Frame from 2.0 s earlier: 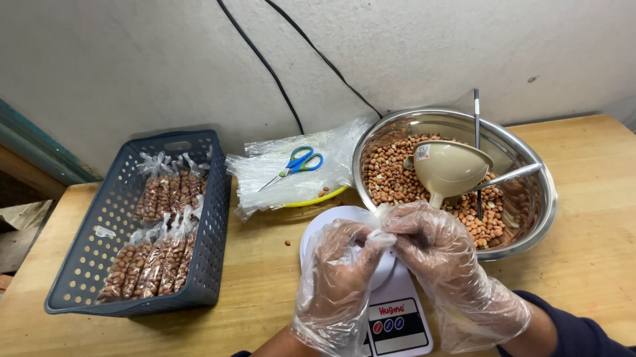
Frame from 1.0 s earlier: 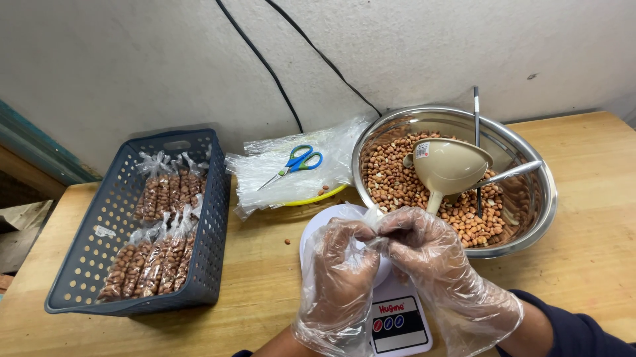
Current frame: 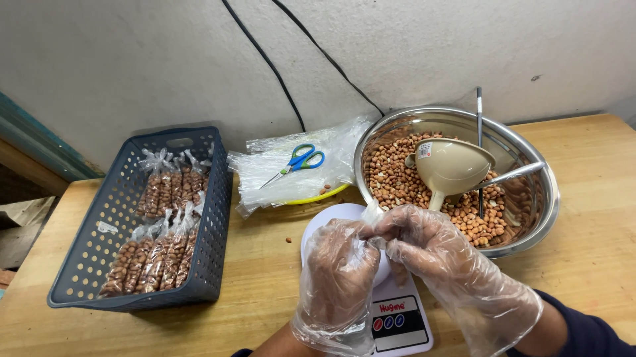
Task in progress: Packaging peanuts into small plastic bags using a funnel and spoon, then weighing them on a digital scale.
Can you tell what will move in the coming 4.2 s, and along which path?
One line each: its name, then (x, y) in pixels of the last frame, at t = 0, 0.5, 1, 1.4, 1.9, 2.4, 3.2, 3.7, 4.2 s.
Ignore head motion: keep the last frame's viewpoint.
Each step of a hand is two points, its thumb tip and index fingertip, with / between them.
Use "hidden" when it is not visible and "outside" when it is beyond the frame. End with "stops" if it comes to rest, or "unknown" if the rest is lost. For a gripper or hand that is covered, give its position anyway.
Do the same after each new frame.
small clear plastic bag of peanuts: (396, 264) (395, 256) (393, 253) (412, 252) (377, 215) (145, 205) (181, 253) stops
left hand: (371, 243)/(365, 229) (376, 236)/(377, 244) (383, 242)/(383, 231) (420, 269)/(426, 237) (383, 237)/(389, 225) (168, 214)/(154, 222) (379, 213)/(324, 164) (368, 195)/(360, 134) (480, 322)/(435, 241)
right hand: (389, 246)/(381, 231) (389, 234)/(391, 223) (396, 244)/(394, 232) (432, 225)/(451, 184) (444, 194)/(456, 149) (425, 202)/(425, 174) (369, 292)/(375, 278) (354, 322)/(369, 320) (473, 218)/(466, 142)

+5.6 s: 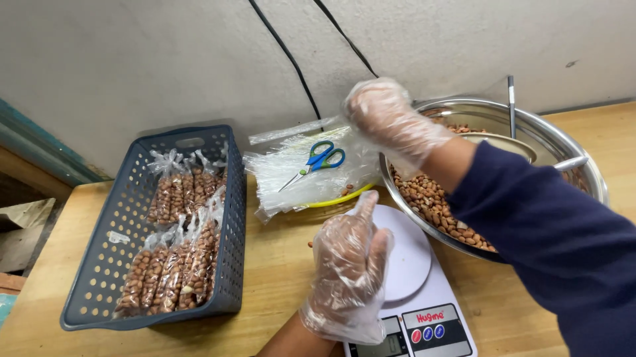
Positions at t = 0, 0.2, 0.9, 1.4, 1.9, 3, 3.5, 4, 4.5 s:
small clear plastic bag for peanuts: (298, 130) (320, 104) (451, 317) (443, 330) (435, 319) (445, 312) (474, 298) (471, 302) (459, 298)
beige plastic funnel: (502, 147) (502, 147) (502, 147) (549, 128) (527, 142) (436, 172) (382, 178) (402, 179) (404, 181)
metal spoon: (568, 165) (568, 165) (568, 165) (568, 165) (568, 165) (525, 182) (565, 154) (555, 156) (543, 158)
left hand: (382, 230)/(372, 190) (362, 217)/(355, 180) (404, 231)/(411, 232) (463, 251)/(445, 262) (461, 253)/(448, 261) (437, 235)/(441, 222) (423, 226)/(431, 216) (419, 227)/(446, 212) (416, 226)/(437, 215)
right hand: (364, 116)/(372, 123) (370, 147)/(398, 168) (553, 154)/(549, 127) (624, 118)/(601, 124) (615, 141)/(581, 152) (547, 174)/(551, 169) outside/(629, 126) (616, 199)/(610, 211) (627, 118)/(621, 121)

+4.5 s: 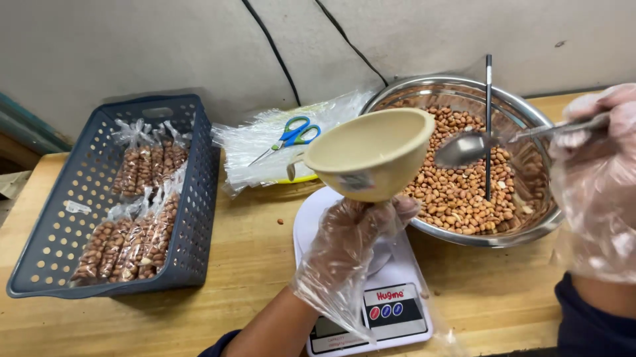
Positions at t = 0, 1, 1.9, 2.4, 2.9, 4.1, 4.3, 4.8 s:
small clear plastic bag for peanuts: (415, 278) (426, 293) (413, 294) (407, 292) (456, 270) (424, 242) (422, 240) (413, 237)
beige plastic funnel: (371, 157) (401, 165) (407, 157) (377, 149) (462, 94) (430, 88) (414, 80) (403, 76)
metal spoon: (517, 137) (491, 158) (632, 177) (485, 241) (597, 229) (496, 170) (525, 129) (501, 158)
left hand: (378, 204)/(402, 194) (387, 207)/(379, 173) (386, 212)/(409, 183) (373, 196)/(401, 169) (462, 179)/(484, 139) (424, 155)/(444, 116) (422, 146)/(429, 101) (412, 139)/(413, 104)
right hand: (607, 97)/(602, 100) (511, 134)/(505, 136) (629, 109)/outside (545, 164)/(538, 169) outside/(635, 154) (603, 122)/(601, 134) (606, 109)/(607, 115) (537, 121)/(520, 136)

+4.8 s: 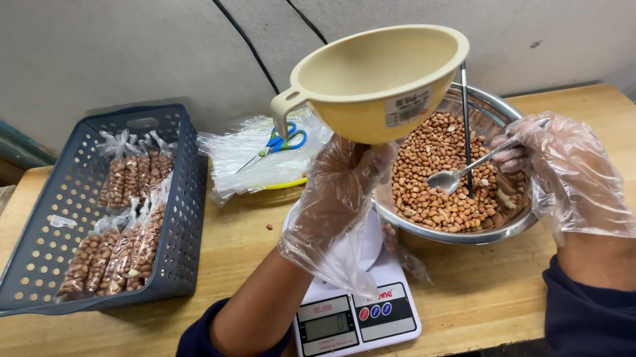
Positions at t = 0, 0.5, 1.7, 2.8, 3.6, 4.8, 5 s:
small clear plastic bag for peanuts: (394, 243) (394, 241) (391, 216) (353, 256) (365, 265) (363, 269) (366, 270)
beige plastic funnel: (378, 87) (409, 113) (402, 81) (353, 64) (396, 84) (468, 119) (516, 87)
metal spoon: (482, 161) (462, 174) hidden (586, 177) hidden (454, 172) (454, 172)
left hand: (388, 148)/(389, 114) (394, 156)/(391, 115) (399, 161)/(415, 121) (354, 138)/(379, 107) (393, 158)/(409, 115) (412, 201)/(415, 181) (401, 201)/(413, 188)
right hand: (514, 125)/(498, 139) (491, 137)/(478, 149) (585, 136)/(597, 149) (607, 156)/(606, 148) (596, 150)/(597, 171) (534, 125)/(487, 112) (518, 135)/(508, 154)

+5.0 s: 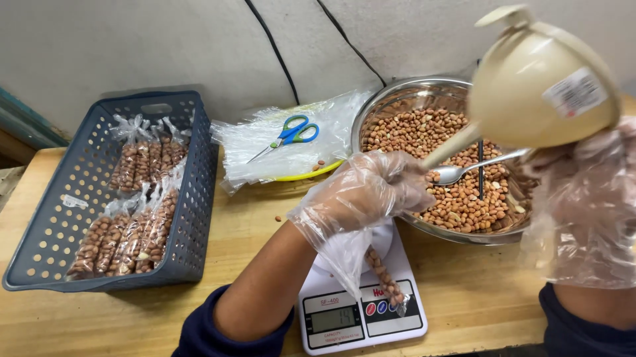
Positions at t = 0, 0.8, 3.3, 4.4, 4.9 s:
small clear plastic bag for peanuts: (379, 266) (401, 233) (355, 241) (370, 221) (340, 214)
beige plastic funnel: (537, 89) (429, 120) stops
left hand: (419, 197)/(430, 185) (409, 143)/(436, 104) (347, 249)/(354, 223) (359, 241)/(363, 225) (332, 205)/(353, 195)
right hand: (534, 139)/(523, 158) (430, 206)/(416, 213) (379, 253)/(371, 252) (382, 215)/(377, 219) (369, 238)/(352, 215)

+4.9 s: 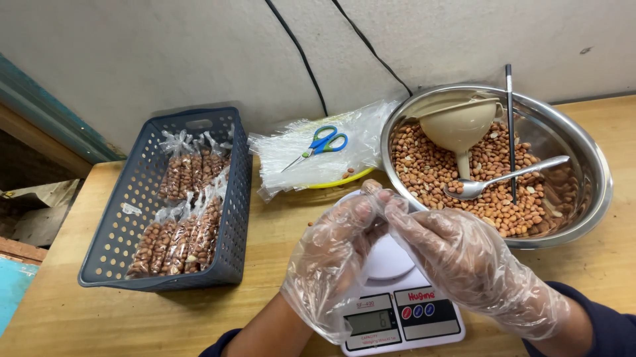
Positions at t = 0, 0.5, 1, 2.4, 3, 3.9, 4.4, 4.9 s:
small clear plastic bag for peanuts: (379, 213) (409, 256) (424, 256) (410, 241) (402, 235) (400, 230) stops
left hand: (372, 204)/(389, 195) (410, 245)/(407, 259) (414, 244)/(421, 248) (399, 245)/(401, 240) (405, 237)/(396, 229) (400, 219)/(391, 236) (401, 226)/(395, 229) (394, 229)/(393, 226)
right hand: (407, 235)/(391, 213) (414, 257)/(405, 245) (417, 228)/(416, 239) (411, 231)/(400, 218) (408, 232)/(399, 214) (408, 226)/(405, 221) (410, 233)/(405, 224) (405, 237)/(407, 224)

